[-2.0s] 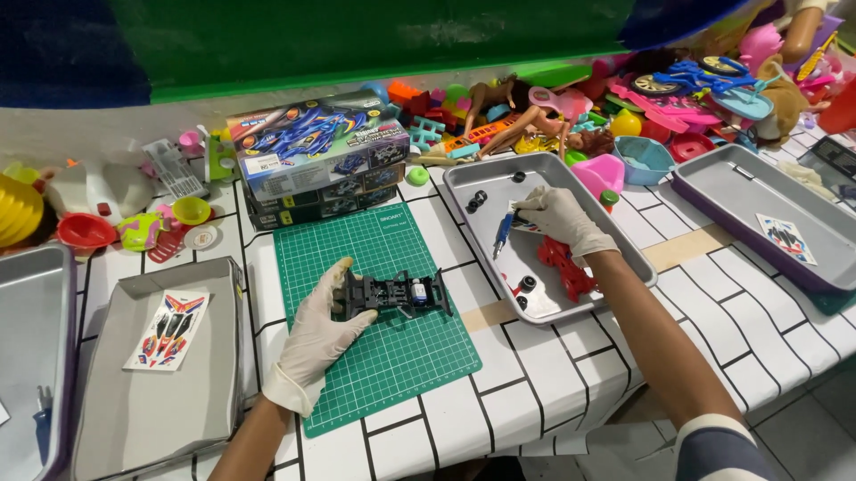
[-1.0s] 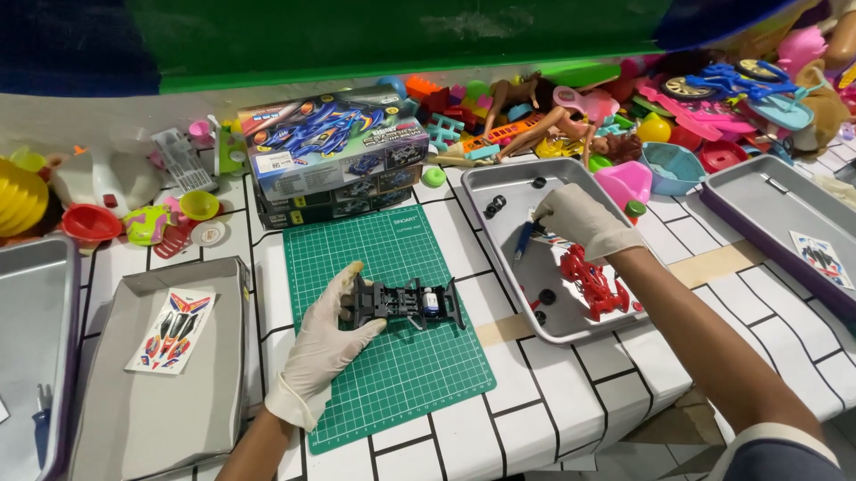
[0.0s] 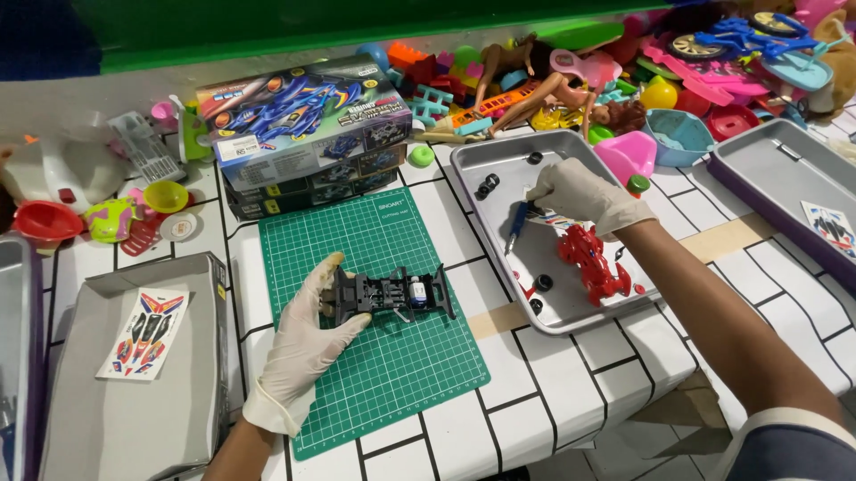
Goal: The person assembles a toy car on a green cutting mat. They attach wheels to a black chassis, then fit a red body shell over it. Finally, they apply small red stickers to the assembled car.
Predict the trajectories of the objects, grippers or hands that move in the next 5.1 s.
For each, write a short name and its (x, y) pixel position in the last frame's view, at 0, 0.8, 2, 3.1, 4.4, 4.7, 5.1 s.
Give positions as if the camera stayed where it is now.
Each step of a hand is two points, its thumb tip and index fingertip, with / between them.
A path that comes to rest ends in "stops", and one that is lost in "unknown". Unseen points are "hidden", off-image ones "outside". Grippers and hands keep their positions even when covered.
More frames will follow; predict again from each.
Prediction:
small black wheel: hidden hidden (533, 206) (416, 317) (363, 292) stops
left hand: (373, 320)/(337, 249) (370, 322)/(337, 252) (387, 337)/(326, 270) (399, 310)/(397, 286) (364, 297)/(364, 277) (363, 302)/(354, 281) (365, 306)/(358, 285)
right hand: (531, 208)/(527, 199) (536, 206)/(527, 186) (599, 217)/(599, 216) (394, 302)/(387, 305) (395, 310)/(380, 296) (402, 310)/(396, 299) (397, 314)/(385, 314)

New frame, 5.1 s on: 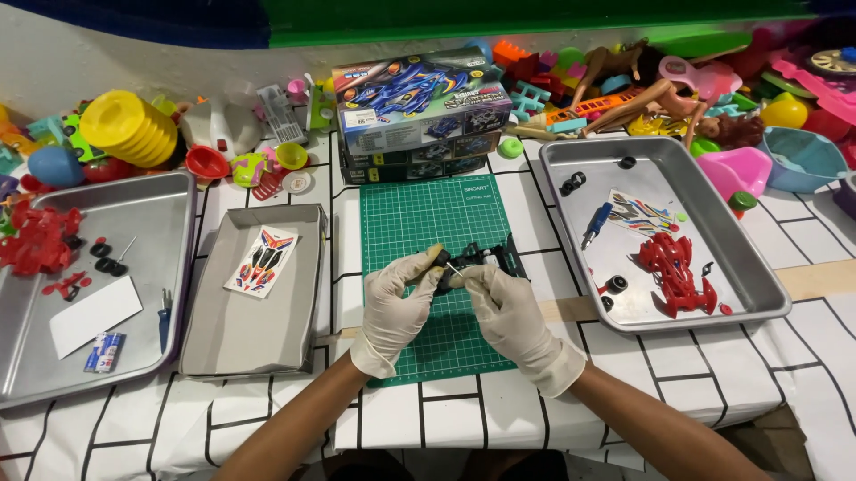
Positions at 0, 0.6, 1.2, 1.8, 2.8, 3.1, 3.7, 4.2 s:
small black wheel: (440, 258) (451, 265) (459, 278) (527, 320) (507, 294) stops
thin metal axle: (452, 269) hidden hidden (514, 296) (502, 283) stops
left hand: (440, 268)/(438, 247) (451, 273)/(455, 255) (475, 292)/(458, 252) (459, 289)/(453, 256) (458, 295)/(452, 257) (464, 298)/(452, 249) (461, 295)/(448, 250) (458, 294)/(447, 253)
right hand: (467, 281)/(457, 279) (465, 284)/(455, 283) (471, 287)/(460, 264) (526, 327)/(519, 311) (511, 300)/(505, 283) (607, 252)/(600, 232) (694, 224)/(683, 221) (595, 214)/(589, 202)

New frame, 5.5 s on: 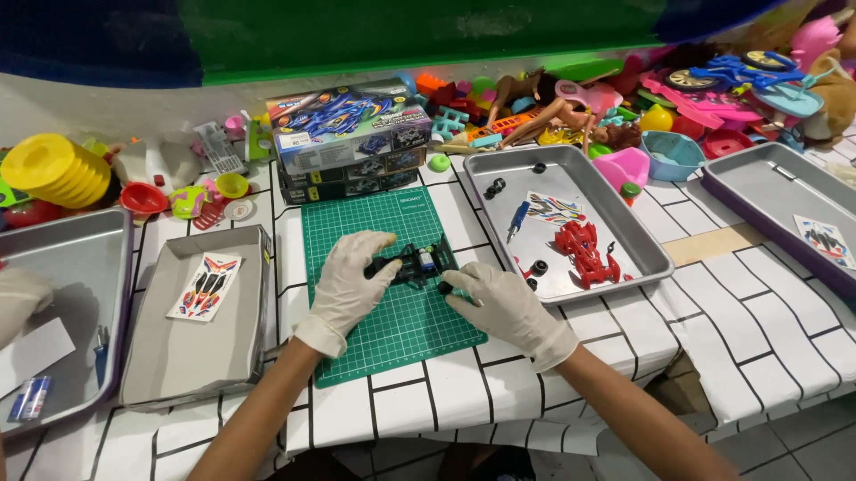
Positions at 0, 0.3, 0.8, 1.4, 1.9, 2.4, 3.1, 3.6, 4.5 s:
black toy car chassis: (408, 265) (418, 268) (418, 265) (418, 265) (421, 258) (421, 263) (424, 265) (426, 257) (441, 263)
small black wheel: (539, 267) (539, 267) (539, 267) (539, 267) (539, 267) (539, 267) hidden hidden (457, 236)
left hand: (400, 266)/(393, 240) (437, 243)/(440, 238) (434, 248)/(436, 243) (433, 246)/(434, 244) (436, 267)/(430, 250) (436, 289)/(431, 255) (454, 293)/(423, 226) (440, 287)/(430, 223) (454, 296)/(446, 233)
right hand: (451, 299)/(446, 278) (449, 295)/(448, 279) (449, 293)/(447, 277) (453, 289)/(446, 274) (446, 297)/(457, 283) (442, 293)/(461, 286) (494, 257)/(497, 250) (536, 259)/(539, 253) (457, 237)/(457, 230)

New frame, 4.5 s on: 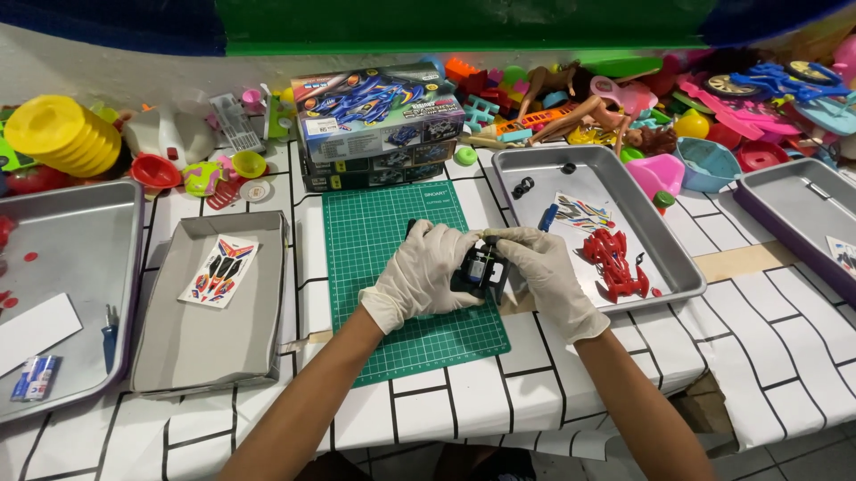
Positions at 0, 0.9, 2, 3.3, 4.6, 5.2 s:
black toy car chassis: (468, 267) (466, 273) (462, 265) (427, 259) (413, 244) (394, 236)
small black wheel: (490, 242) (481, 248) hidden hidden hidden (424, 223)
small black wheel: (526, 184) (526, 184) (526, 184) (526, 184) (523, 185) (436, 283)
small black wheel: (568, 168) (568, 168) (568, 168) (568, 168) hidden (459, 285)
left hand: (479, 302)/(476, 236) (480, 310)/(477, 235) (454, 288)/(464, 229) (457, 287)/(445, 224) (425, 271)/(419, 221) (440, 301)/(432, 280)
right hand: (490, 243)/(489, 235) (483, 264)/(478, 248) (454, 280)/(467, 224) (575, 268)/(554, 253) (521, 196)/(512, 187) (447, 298)/(431, 278)

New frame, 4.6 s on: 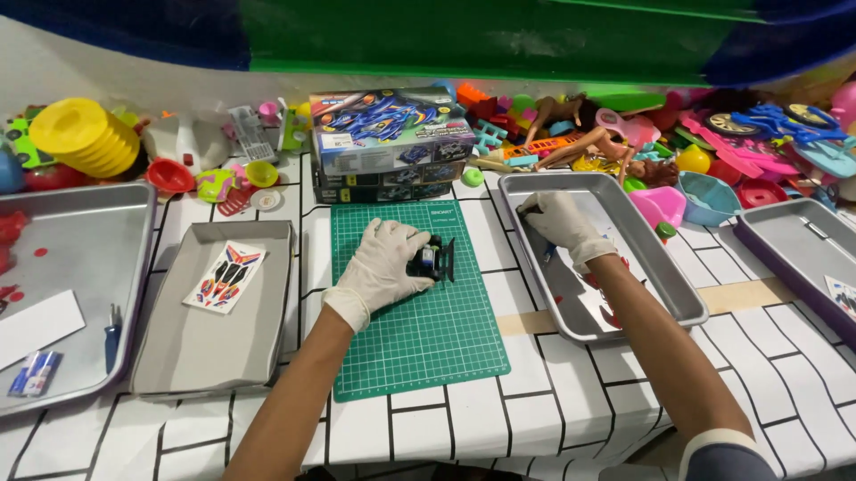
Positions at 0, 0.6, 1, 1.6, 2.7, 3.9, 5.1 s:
black toy car chassis: (421, 259) (403, 250) stops
small black wheel: (530, 208) (441, 299) (445, 298) (445, 292) (449, 289) (446, 295) hidden
small black wheel: hidden (465, 302) (467, 310) (472, 312) (482, 295) stops
left hand: (432, 286)/(428, 237) (445, 317)/(438, 296) (450, 320)/(442, 298) (447, 304)/(433, 303) (453, 299)/(455, 284) (452, 302)/(453, 299) (443, 301)/(439, 305)
right hand: (527, 219)/(520, 210) (453, 314)/(438, 293) (466, 327)/(448, 279) (479, 306)/(459, 279) (494, 292)/(476, 273) (487, 303)/(475, 289) (482, 311)/(469, 299)

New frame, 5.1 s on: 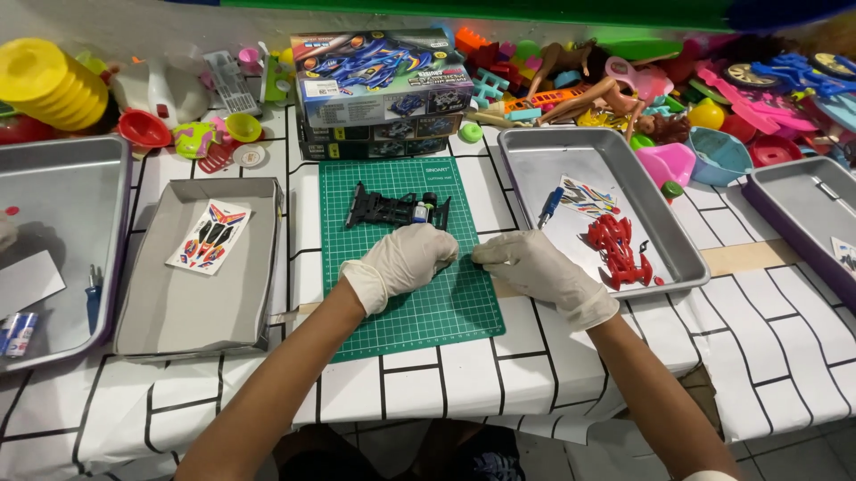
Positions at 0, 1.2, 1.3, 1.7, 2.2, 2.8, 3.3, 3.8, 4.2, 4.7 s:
small black wheel: hidden (442, 266) (442, 262) (443, 247) hidden hidden hidden hidden hidden (441, 259)
red car body shell: (617, 251) (617, 251) (617, 251) (617, 251) (617, 251) (617, 251) (617, 254) (616, 252) (602, 243) (613, 232)
left hand: (439, 263)/(434, 267) (445, 268)/(451, 265) (444, 269)/(450, 266) (438, 272)/(453, 263) (451, 277)/(441, 271) (449, 268)/(452, 250) (465, 278)/(460, 247) (470, 274)/(470, 258) (469, 278)/(471, 247) (449, 276)/(452, 250)
right hand: (478, 273)/(465, 261) (482, 267)/(470, 256) (484, 267)/(471, 256) (482, 268)/(471, 260) (478, 271)/(469, 263) (481, 264)/(474, 249) (594, 239)/(620, 202) (650, 250)/(643, 242) (625, 271)/(625, 259) (563, 275)/(549, 259)

